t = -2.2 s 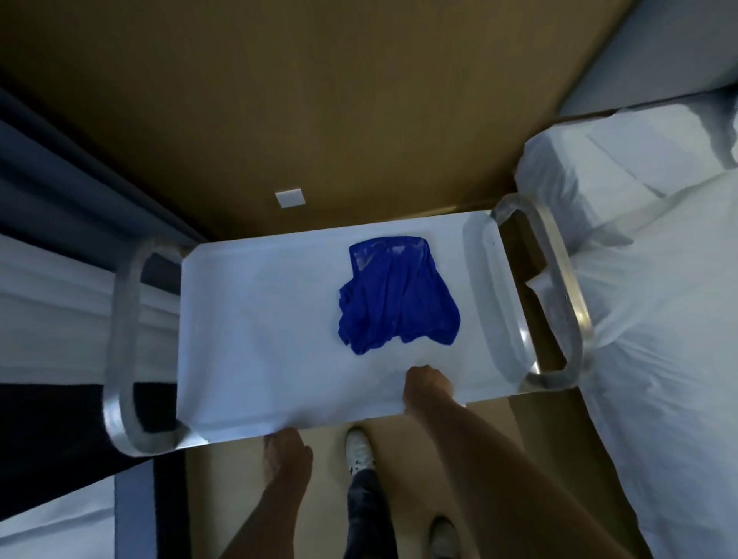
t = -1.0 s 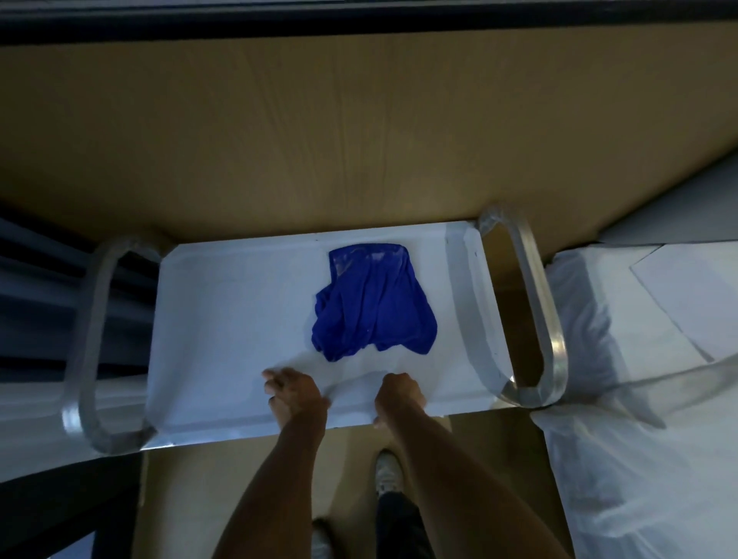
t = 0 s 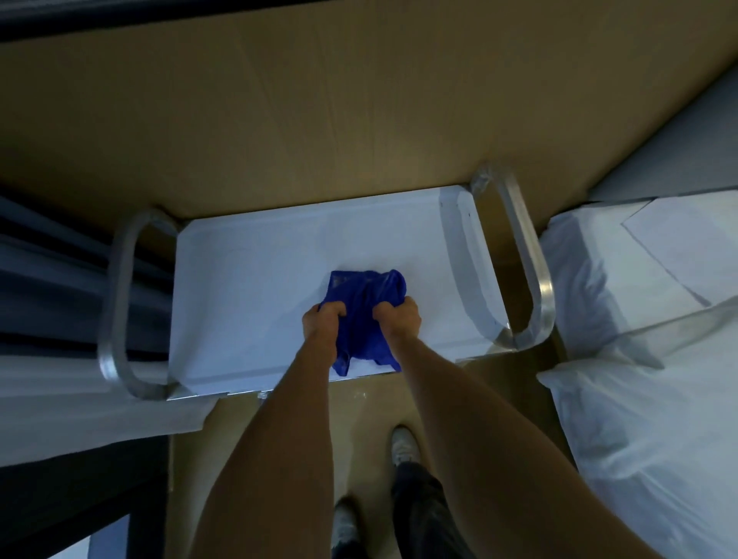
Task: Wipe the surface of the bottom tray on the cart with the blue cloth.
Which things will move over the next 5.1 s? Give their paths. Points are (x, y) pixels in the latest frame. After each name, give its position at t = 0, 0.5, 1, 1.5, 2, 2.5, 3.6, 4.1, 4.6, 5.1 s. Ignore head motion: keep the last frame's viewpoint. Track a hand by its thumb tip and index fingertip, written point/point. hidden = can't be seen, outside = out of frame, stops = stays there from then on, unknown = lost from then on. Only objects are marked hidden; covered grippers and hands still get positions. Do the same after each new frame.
blue cloth: (363, 313) (339, 460) (338, 471) (356, 464) (383, 416) (433, 352) (346, 362) (288, 364) (400, 361) (432, 357)
three-tier metal cart: (329, 294) (329, 294) (329, 294) (329, 294) (329, 294) (329, 294) (344, 308) (329, 317) (346, 311) (346, 311)
left hand: (348, 316)/(346, 316) (315, 483)/(316, 467) (317, 472)/(310, 467) (349, 460)/(352, 461) (390, 422)/(390, 413) (384, 384)/(379, 378) (251, 389)/(244, 390) (247, 390)/(243, 392) (321, 394)/(318, 392) (333, 380)/(327, 384)
right hand: (379, 312)/(389, 304) (356, 461)/(362, 463) (338, 477)/(340, 472) (352, 466)/(352, 466) (390, 422)/(397, 405) (415, 365)/(426, 350) (334, 383)/(341, 362) (277, 394)/(277, 372) (383, 378)/(396, 359) (417, 370)/(431, 356)

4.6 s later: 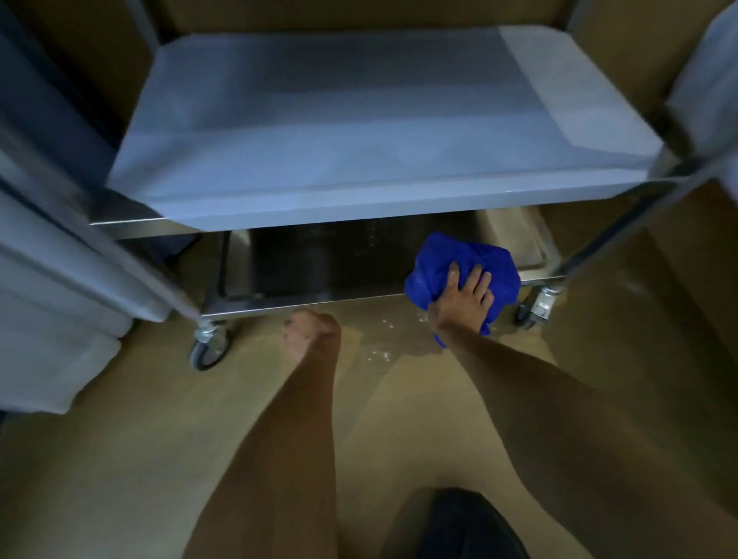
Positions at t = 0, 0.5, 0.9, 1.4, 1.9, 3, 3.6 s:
blue cloth: (461, 274) (520, 268) (361, 278) (242, 258) (257, 273) (335, 259) (412, 239)
three-tier metal cart: (375, 138) (375, 138) (375, 138) (322, 157) (353, 137) (374, 143) (374, 143)
left hand: (317, 318)/(310, 322) (341, 297)/(326, 310) (235, 309)/(192, 332) (178, 288)/(169, 299) (179, 285)/(169, 294) (251, 285)/(236, 289) (270, 251)/(243, 242)
right hand: (433, 298)/(459, 261) (499, 281)/(520, 258) (333, 294)/(347, 266) (215, 246)/(223, 225) (226, 317)/(235, 276) (313, 257)/(330, 237) (397, 228)/(415, 213)

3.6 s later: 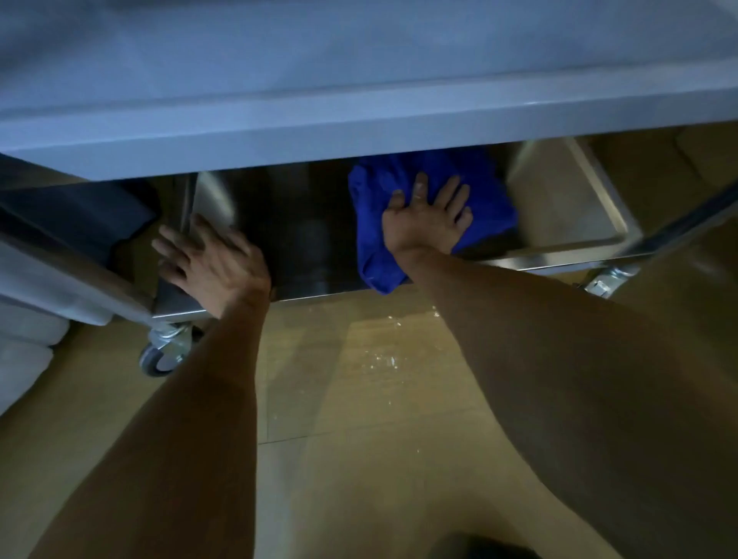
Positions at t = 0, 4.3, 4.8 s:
blue cloth: (424, 210) (517, 242) (535, 227)
right hand: (405, 194)/(428, 174) (492, 235)/(529, 218) (524, 226)/(545, 207)

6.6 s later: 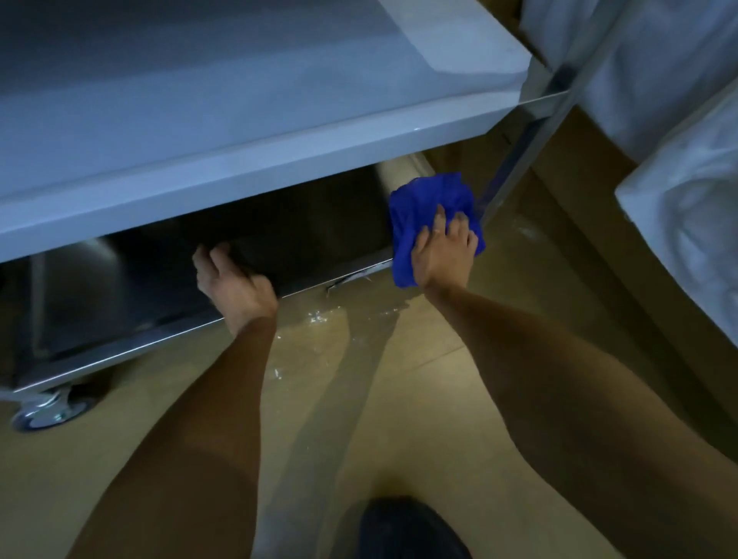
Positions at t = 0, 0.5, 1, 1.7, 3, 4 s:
blue cloth: (432, 222) (342, 251) (144, 305) (258, 276) (419, 235) (97, 302)
three-tier metal cart: (236, 104) (236, 104) (200, 93) (216, 91) (229, 119) (229, 119)
left hand: (245, 277)/(227, 250) (107, 369)/(57, 374) outside outside (214, 353)/(202, 344) (85, 426)/(73, 390)
right hand: (428, 228)/(447, 209) (313, 273)/(336, 242) (107, 369)/(127, 301) (267, 336)/(255, 278) (406, 265)/(428, 226) (56, 337)/(61, 292)

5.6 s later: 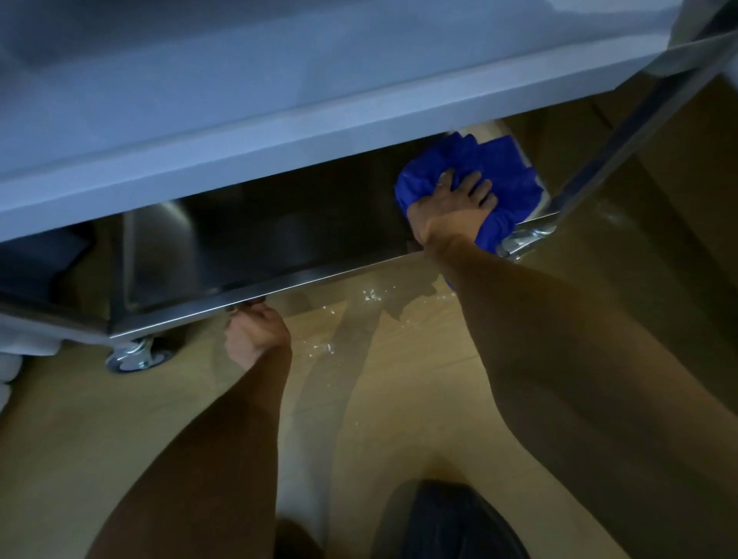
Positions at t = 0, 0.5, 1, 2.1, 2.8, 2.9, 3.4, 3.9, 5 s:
blue cloth: (467, 184) (244, 236) (233, 264) (470, 186) (200, 313) (187, 334) (218, 445) outside hidden
left hand: (250, 307)/(250, 318) (218, 311)/(223, 331) (205, 324)/(203, 338) (321, 273)/(307, 296) (142, 330)/(181, 321) (139, 320)/(180, 331) (162, 530)/(192, 418) outside unknown
right hand: (423, 198)/(454, 171) (209, 264)/(219, 224) (221, 301)/(232, 275) (455, 178)/(489, 157) (215, 355)/(208, 310) (203, 375)/(191, 344) (268, 337)/(270, 391) outside unknown

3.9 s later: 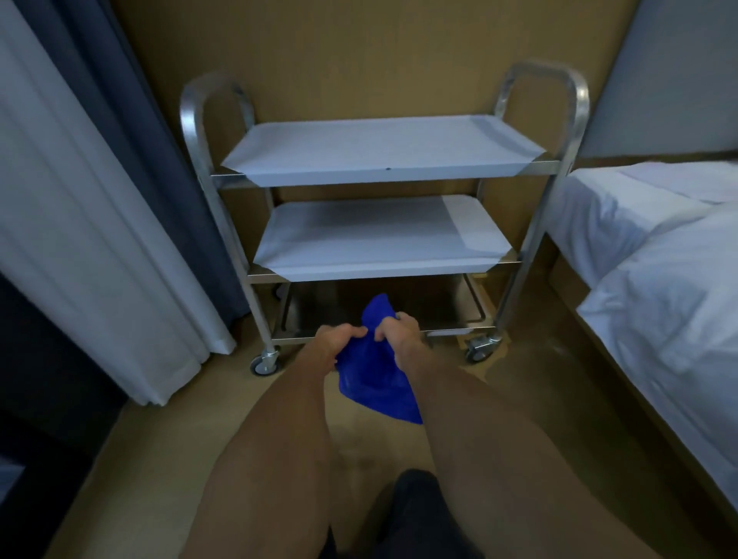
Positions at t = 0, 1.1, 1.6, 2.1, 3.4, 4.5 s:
blue cloth: (378, 364) (327, 376) (308, 294) (319, 20) (364, 87) (366, 104)
left hand: (369, 334)/(358, 338) (297, 372)/(324, 362) (280, 199)/(315, 204) (297, 11)/(313, 11) (352, 97)/(350, 109) (352, 99)/(346, 113)
right hand: (376, 340)/(379, 326) (324, 391)/(337, 382) (345, 215)/(362, 230) outside/(357, 4) (379, 91)/(377, 104) (374, 110)/(386, 124)

